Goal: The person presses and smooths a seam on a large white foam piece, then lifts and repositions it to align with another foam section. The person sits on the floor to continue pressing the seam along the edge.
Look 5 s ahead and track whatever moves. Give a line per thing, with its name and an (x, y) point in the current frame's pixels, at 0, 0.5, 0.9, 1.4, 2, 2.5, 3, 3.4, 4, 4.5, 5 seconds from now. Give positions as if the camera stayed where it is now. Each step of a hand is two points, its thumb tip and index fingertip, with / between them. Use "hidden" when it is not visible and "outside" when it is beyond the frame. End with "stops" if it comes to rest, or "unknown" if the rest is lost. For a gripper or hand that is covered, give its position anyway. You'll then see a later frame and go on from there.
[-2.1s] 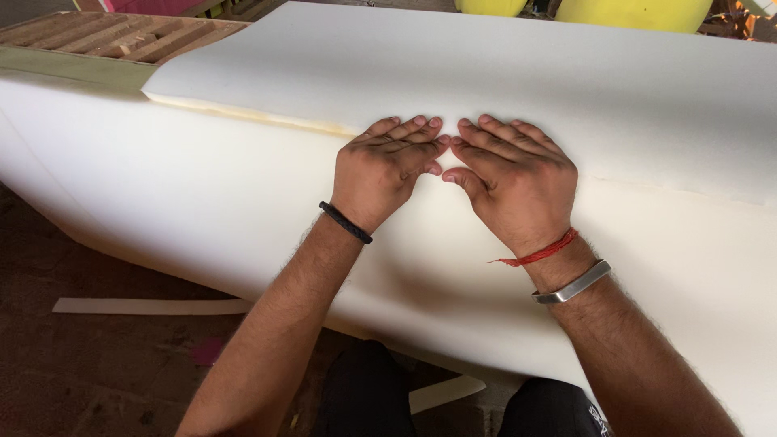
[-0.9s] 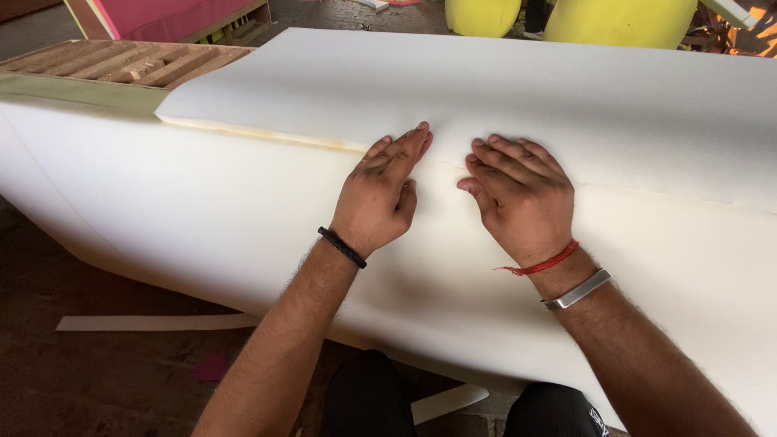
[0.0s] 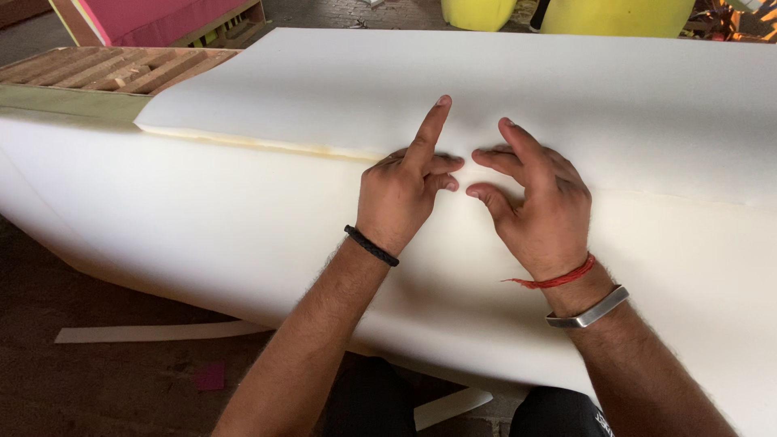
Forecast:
white foam sheet: (504, 109) (512, 114) (528, 113) (548, 114) (541, 106) (525, 112) (464, 102) (430, 82) (420, 75) (407, 74) (408, 65)
left hand: (459, 175)/(444, 101) (436, 164)/(432, 106) (504, 216)/(484, 138) (490, 200)/(476, 151) (449, 192)/(435, 146) (431, 189)/(413, 144) (423, 207)/(356, 175) (425, 201)/(360, 179) (432, 181)/(363, 171) (442, 174)/(367, 167) (412, 163)/(343, 156)
right hand: (467, 186)/(503, 123) (467, 187)/(489, 128) (513, 208)/(541, 151) (525, 205)/(564, 147) (575, 194)/(651, 133) (567, 206)/(624, 137) (591, 247)/(580, 137) (445, 197)/(385, 119) (440, 210)/(365, 137) (440, 212)/(370, 138) (412, 186)/(347, 114)

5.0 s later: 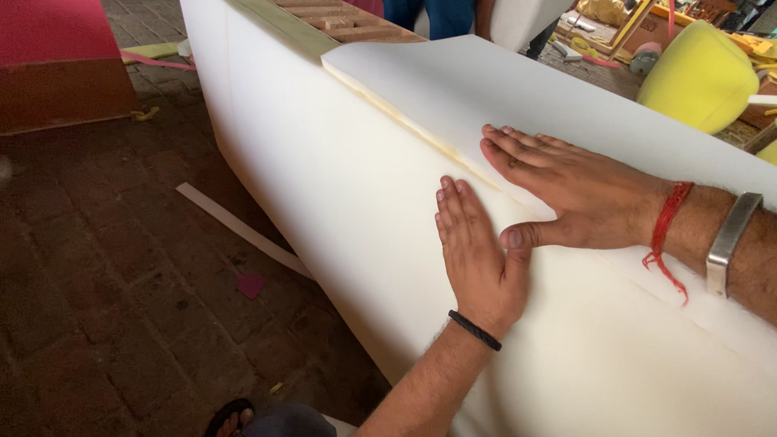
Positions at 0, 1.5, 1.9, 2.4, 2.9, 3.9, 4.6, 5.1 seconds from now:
white foam sheet: (583, 127) (573, 133) (569, 126) (571, 139) (564, 157) (558, 150) (571, 156) (580, 161)
left hand: (524, 225)/(460, 180) (461, 197)/(453, 176) (463, 215)/(457, 183) (443, 181)/(455, 123) (453, 193)/(474, 157) (471, 173)/(473, 170) (481, 204)/(506, 125) (496, 173)/(494, 161)
right hand: (509, 248)/(488, 143) (509, 244)/(489, 163) (499, 239)/(479, 141) (493, 243)/(485, 148) (464, 213)/(486, 164) (470, 209)/(486, 178) (489, 216)/(513, 178) (496, 212)/(509, 189)

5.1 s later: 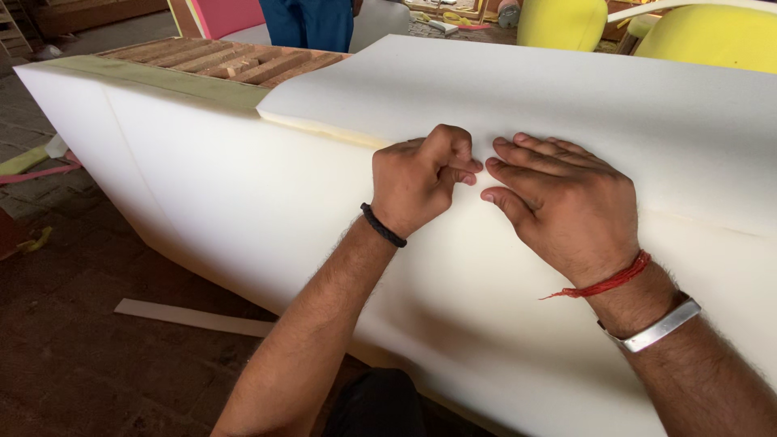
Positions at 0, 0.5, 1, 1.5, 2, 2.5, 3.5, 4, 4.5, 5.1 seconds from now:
white foam sheet: (546, 115) (563, 117) (558, 123) (569, 126) (567, 125) (573, 126) (646, 143) (571, 115) (509, 117) (493, 122)
left hand: (468, 154)/(464, 145) (492, 193)/(485, 121) (488, 163)/(482, 160) (510, 192)/(496, 145) (508, 177)/(489, 169) (514, 201)/(513, 150) (538, 212)/(530, 186) (436, 178)/(434, 129) (397, 182)/(404, 138) (408, 177)/(410, 184)
right hand: (487, 192)/(492, 165) (506, 204)/(514, 162) (505, 200)/(511, 170) (518, 206)/(531, 168) (529, 184)/(530, 176) (544, 184)/(548, 183) (681, 245)/(715, 212) (567, 229)/(599, 179) (409, 186)/(419, 144) (415, 198)/(424, 177)

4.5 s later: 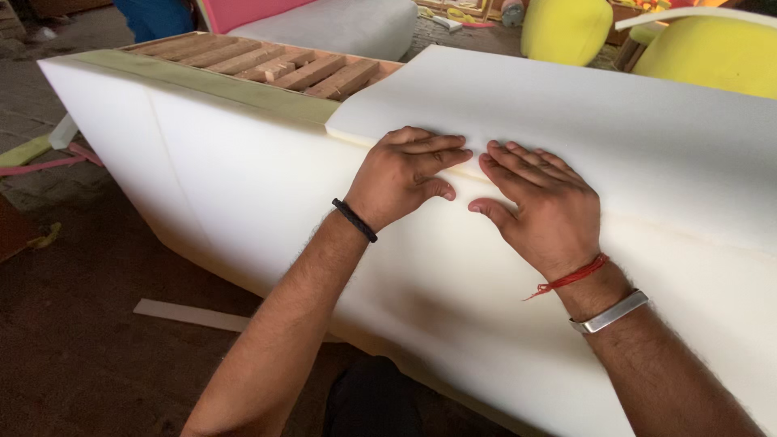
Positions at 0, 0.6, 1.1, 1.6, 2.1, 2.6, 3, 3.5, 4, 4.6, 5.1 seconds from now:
white foam sheet: (583, 140) (566, 144) (560, 145) (561, 139) (553, 143) (561, 146) (559, 145) (524, 132) (510, 129) (523, 134) (525, 136)
left hand: (455, 197)/(467, 154) (468, 193)/(472, 201) (475, 225)/(480, 167) (475, 200)/(484, 142) (452, 178)/(458, 178) (476, 208)/(474, 162) (465, 202)/(467, 175) (411, 182)/(414, 142) (412, 175)/(414, 158) (403, 178)/(393, 119) (421, 165)/(411, 155)
right hand: (472, 203)/(485, 162) (481, 216)/(489, 195) (474, 226)/(488, 190) (478, 209)/(489, 172) (483, 185)/(482, 187) (489, 210)/(503, 184) (492, 203)/(502, 186) (417, 194)/(422, 145) (418, 188)/(421, 161) (424, 192)/(434, 155) (430, 174)/(435, 175)

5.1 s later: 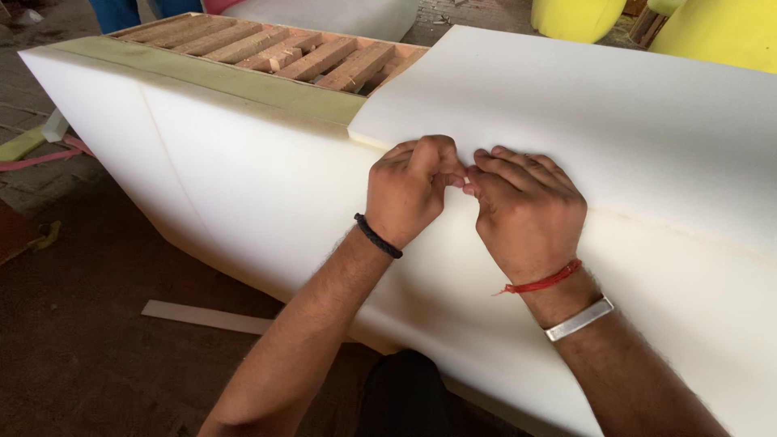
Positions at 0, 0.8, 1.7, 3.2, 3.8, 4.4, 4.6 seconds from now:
white foam sheet: (589, 131) (568, 120) (532, 117) (535, 119) (538, 122) stops
left hand: (456, 163)/(447, 152) (350, 152)/(328, 111) (361, 143)/(346, 97) (374, 158)/(351, 113) (388, 146)/(380, 143) (415, 171)/(405, 132) (413, 159)/(401, 143)
right hand: (469, 175)/(475, 176) (444, 198)/(462, 145) (384, 175)/(384, 138) (408, 180)/(410, 141) (406, 180)/(409, 156) (424, 184)/(431, 153) (423, 179)/(431, 160)

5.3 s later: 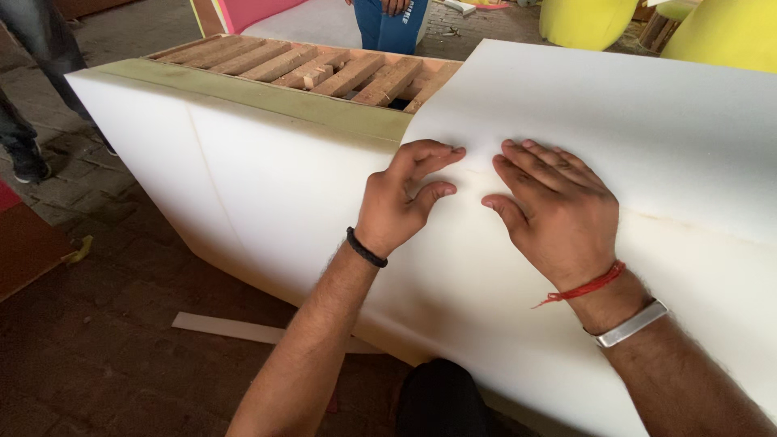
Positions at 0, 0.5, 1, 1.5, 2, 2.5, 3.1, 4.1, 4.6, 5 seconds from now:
white foam sheet: (607, 136) (644, 147) (666, 152) (632, 128) (639, 138) (691, 159) outside outside outside outside
left hand: (450, 184)/(441, 150) (455, 182)/(450, 172) (565, 113)/(548, 83) (531, 105)/(520, 89) (485, 131)/(466, 103) (569, 171)/(551, 129) (652, 187)/(615, 150) (774, 265)/(736, 195) (746, 249)/(717, 196) outside
right hand: (485, 196)/(496, 163) (509, 216)/(512, 187) (578, 233)/(638, 179) (573, 224)/(621, 179) (569, 225)/(616, 181) (574, 237)/(612, 186) (721, 274)/outside outside outside outside

